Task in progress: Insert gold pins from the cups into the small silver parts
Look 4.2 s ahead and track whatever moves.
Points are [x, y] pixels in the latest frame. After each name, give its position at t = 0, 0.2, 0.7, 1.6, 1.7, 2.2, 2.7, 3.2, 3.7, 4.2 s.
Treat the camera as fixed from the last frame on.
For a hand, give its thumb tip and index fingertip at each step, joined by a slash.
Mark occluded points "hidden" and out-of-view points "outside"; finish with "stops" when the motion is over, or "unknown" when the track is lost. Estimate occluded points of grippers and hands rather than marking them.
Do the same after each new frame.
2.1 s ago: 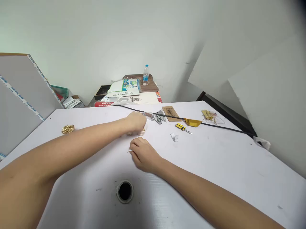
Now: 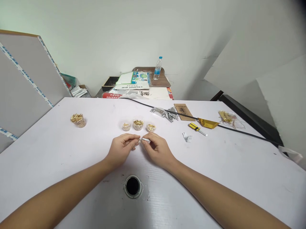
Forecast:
thin gold pin: [140, 140] [139, 137] [136, 136] [139, 142] [138, 143] [139, 142] [140, 144] [141, 143] [141, 144] [140, 147]
left hand: [138, 140]/[139, 138] [139, 141]/[138, 135] [138, 140]/[136, 134] [138, 142]/[140, 141] [136, 146]/[139, 148] [135, 144]/[136, 150] [137, 145]/[137, 153] [138, 145]/[137, 152] [137, 145]/[136, 152] [136, 148]/[135, 153]
right hand: [143, 141]/[141, 142] [144, 140]/[141, 141] [144, 139]/[143, 142] [141, 143]/[139, 147] [140, 144]/[138, 149] [144, 141]/[142, 145] [143, 143]/[142, 146] [144, 142]/[143, 146] [144, 143]/[143, 147] [144, 146]/[145, 151]

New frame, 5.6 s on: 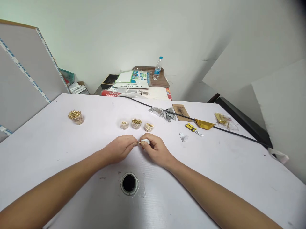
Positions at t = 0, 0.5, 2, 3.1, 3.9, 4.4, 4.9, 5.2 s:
small silver metal part: [145, 141] [144, 142] [142, 146] [143, 143] [137, 142] [136, 144] stops
thin gold pin: [139, 143] [139, 144] [138, 146] [138, 144] [110, 134] stops
left hand: [136, 143]/[136, 148] [135, 144]/[134, 150] [135, 147]/[130, 153] [134, 145]/[133, 149] [108, 132]/[111, 131] [124, 116]/[124, 119] [120, 124]/[122, 124] [120, 120]/[122, 120]
right hand: [142, 142]/[140, 145] [142, 144]/[140, 147] [142, 147]/[140, 150] [141, 145]/[140, 149] [134, 147]/[131, 142] [135, 144]/[134, 149] [138, 146]/[134, 150] [138, 147]/[133, 149]

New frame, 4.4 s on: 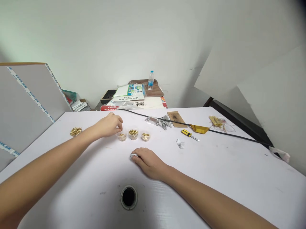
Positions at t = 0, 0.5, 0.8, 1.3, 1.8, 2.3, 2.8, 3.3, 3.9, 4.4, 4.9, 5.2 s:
small silver metal part: [134, 155] [134, 157] [133, 157] [131, 156] [132, 156] [132, 157] [133, 151] [133, 155] [139, 147] stops
short thin gold pin: hidden hidden hidden hidden hidden hidden hidden hidden [128, 135] [128, 153] stops
left hand: [120, 129]/[122, 132] [119, 136]/[121, 137] [117, 133]/[120, 133] [135, 127]/[136, 129] [145, 132]/[145, 132] [145, 133]/[145, 134] [118, 134]/[120, 134] [119, 134]/[121, 135] [126, 132]/[126, 138] [125, 150]/[127, 151] [133, 133]/[134, 132] [134, 128]/[135, 131]
right hand: [132, 156]/[132, 160] [135, 158]/[132, 161] [136, 158]/[131, 161] [133, 158]/[126, 156] [132, 158]/[126, 156] [133, 158]/[126, 157] [134, 154]/[130, 156] [133, 156]/[130, 159] [137, 149]/[136, 154] [138, 148]/[137, 151] [138, 149]/[136, 151] [138, 147]/[135, 147]

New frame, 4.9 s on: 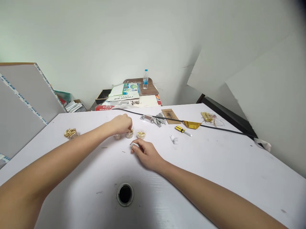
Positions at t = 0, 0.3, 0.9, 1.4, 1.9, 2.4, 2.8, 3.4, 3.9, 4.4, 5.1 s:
small silver metal part: [134, 145] [135, 144] [133, 146] [131, 151] [131, 151] [131, 151] [131, 150] [132, 148] stops
gold pin sleeve: [131, 130] [130, 127] [119, 137] [118, 136] [118, 136] [116, 135] [116, 134] [122, 142] [128, 145] stops
left hand: [128, 132]/[129, 131] [129, 127]/[130, 130] [115, 138]/[118, 139] [110, 131]/[111, 133] [105, 145]/[115, 140] [113, 138]/[116, 138] [115, 137]/[116, 136] [121, 143]/[124, 144] [126, 146]/[123, 142] [125, 148]/[125, 142] [126, 148]/[126, 143]
right hand: [133, 147]/[131, 149] [133, 146]/[130, 146] [130, 149]/[130, 149] [129, 153]/[128, 156] [129, 154]/[128, 158] [130, 153]/[128, 157] [129, 152]/[128, 157] [130, 149]/[129, 153] [131, 149]/[128, 148] [131, 149]/[128, 149] [131, 150]/[129, 151]

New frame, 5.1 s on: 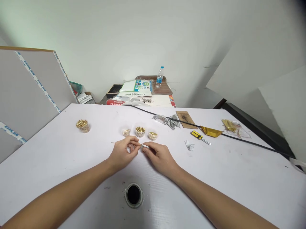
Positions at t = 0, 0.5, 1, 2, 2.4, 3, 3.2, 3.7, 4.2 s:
short thin gold pin: hidden hidden hidden hidden hidden [141, 146] [137, 140] [143, 144] [142, 146]
left hand: [138, 146]/[138, 141] [139, 147]/[139, 144] [138, 152]/[145, 146] [139, 150]/[140, 151] [135, 149]/[137, 148] [138, 147]/[139, 149] [135, 141]/[138, 136] [141, 146]/[144, 144] [141, 148]/[141, 146]
right hand: [143, 148]/[140, 149] [144, 148]/[142, 152] [147, 147]/[144, 150] [143, 150]/[141, 150] [146, 145]/[145, 150] stops

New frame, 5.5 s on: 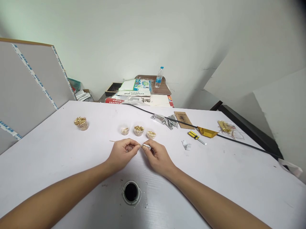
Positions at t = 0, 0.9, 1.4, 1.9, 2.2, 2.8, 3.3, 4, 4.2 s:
small silver metal part: [146, 146] [144, 148] [145, 148] [145, 148] [145, 148] [144, 150] [145, 149] [142, 151] [140, 148]
gold pin sleeve: [142, 146] hidden hidden hidden hidden hidden hidden [137, 151] [136, 148]
left hand: [139, 147]/[139, 147] [140, 148]/[140, 150] [138, 148]/[138, 151] [137, 148]/[140, 149] [136, 149]/[135, 154] [136, 151]/[133, 158] [137, 152]/[136, 155] [149, 130]/[151, 130] [150, 131]/[151, 131]
right hand: [143, 146]/[142, 150] [145, 149]/[142, 152] [141, 148]/[141, 154] [144, 148]/[141, 151] [144, 149]/[141, 151] [143, 150]/[141, 155] [142, 149]/[142, 154] [141, 152]/[143, 157] [140, 150]/[138, 151]

